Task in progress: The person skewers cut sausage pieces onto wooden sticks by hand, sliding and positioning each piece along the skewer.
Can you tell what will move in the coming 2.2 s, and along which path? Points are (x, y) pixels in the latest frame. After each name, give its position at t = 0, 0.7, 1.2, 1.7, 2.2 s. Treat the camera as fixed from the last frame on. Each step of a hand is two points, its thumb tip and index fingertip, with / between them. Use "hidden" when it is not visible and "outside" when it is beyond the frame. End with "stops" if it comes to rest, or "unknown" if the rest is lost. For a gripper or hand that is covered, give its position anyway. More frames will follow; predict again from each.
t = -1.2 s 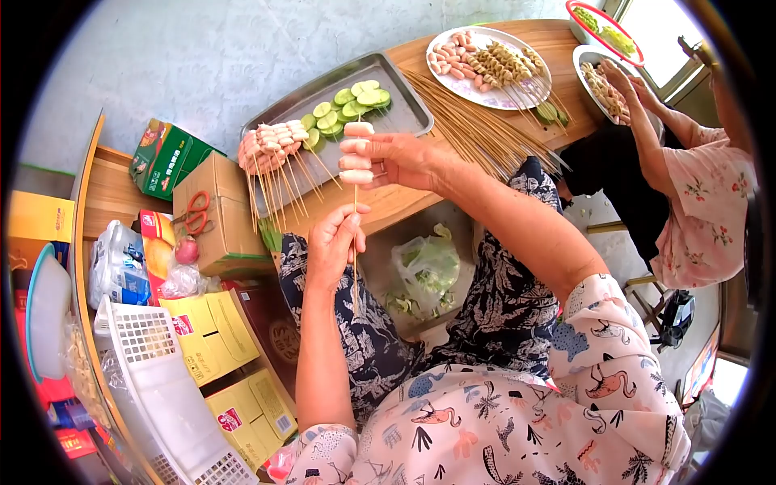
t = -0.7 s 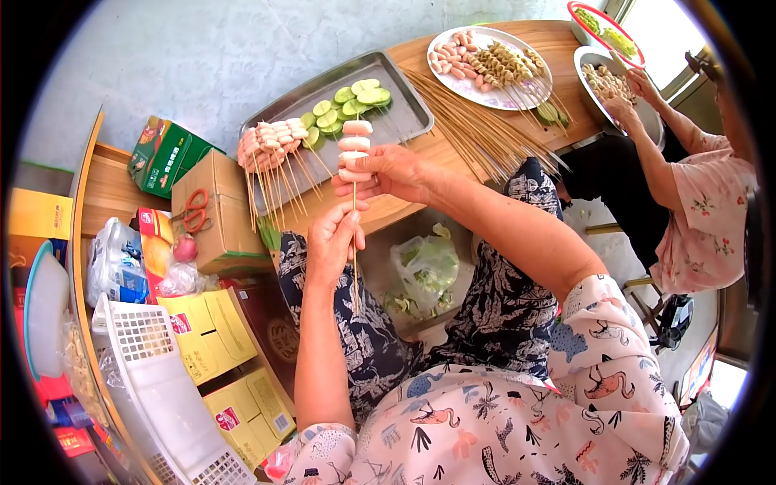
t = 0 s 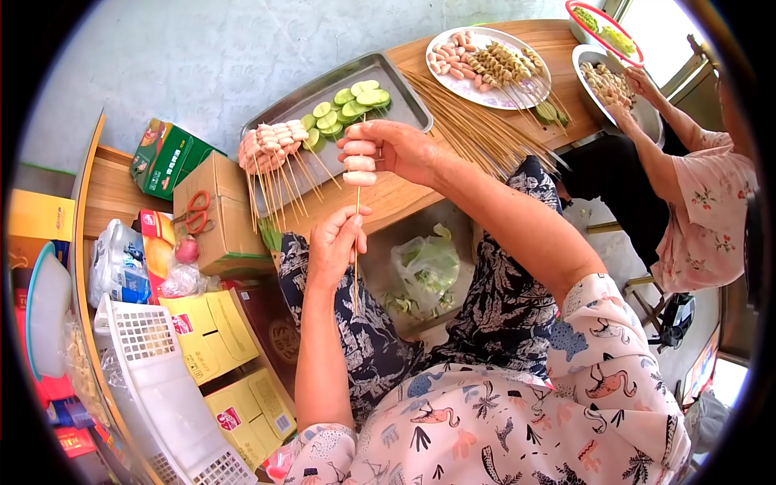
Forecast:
wooden skewer with pink sausages: (359, 164) (360, 140) (248, 141) stops
left hand: (358, 218)/(370, 214) (363, 225)/(371, 216) (262, 193)/(270, 190) (263, 172)/(268, 174) (261, 181)/(259, 177)
right hand: (364, 126)/(347, 142) (359, 138)/(348, 139) (379, 126)/(367, 130) (395, 124)/(382, 129) (377, 137)/(367, 143)

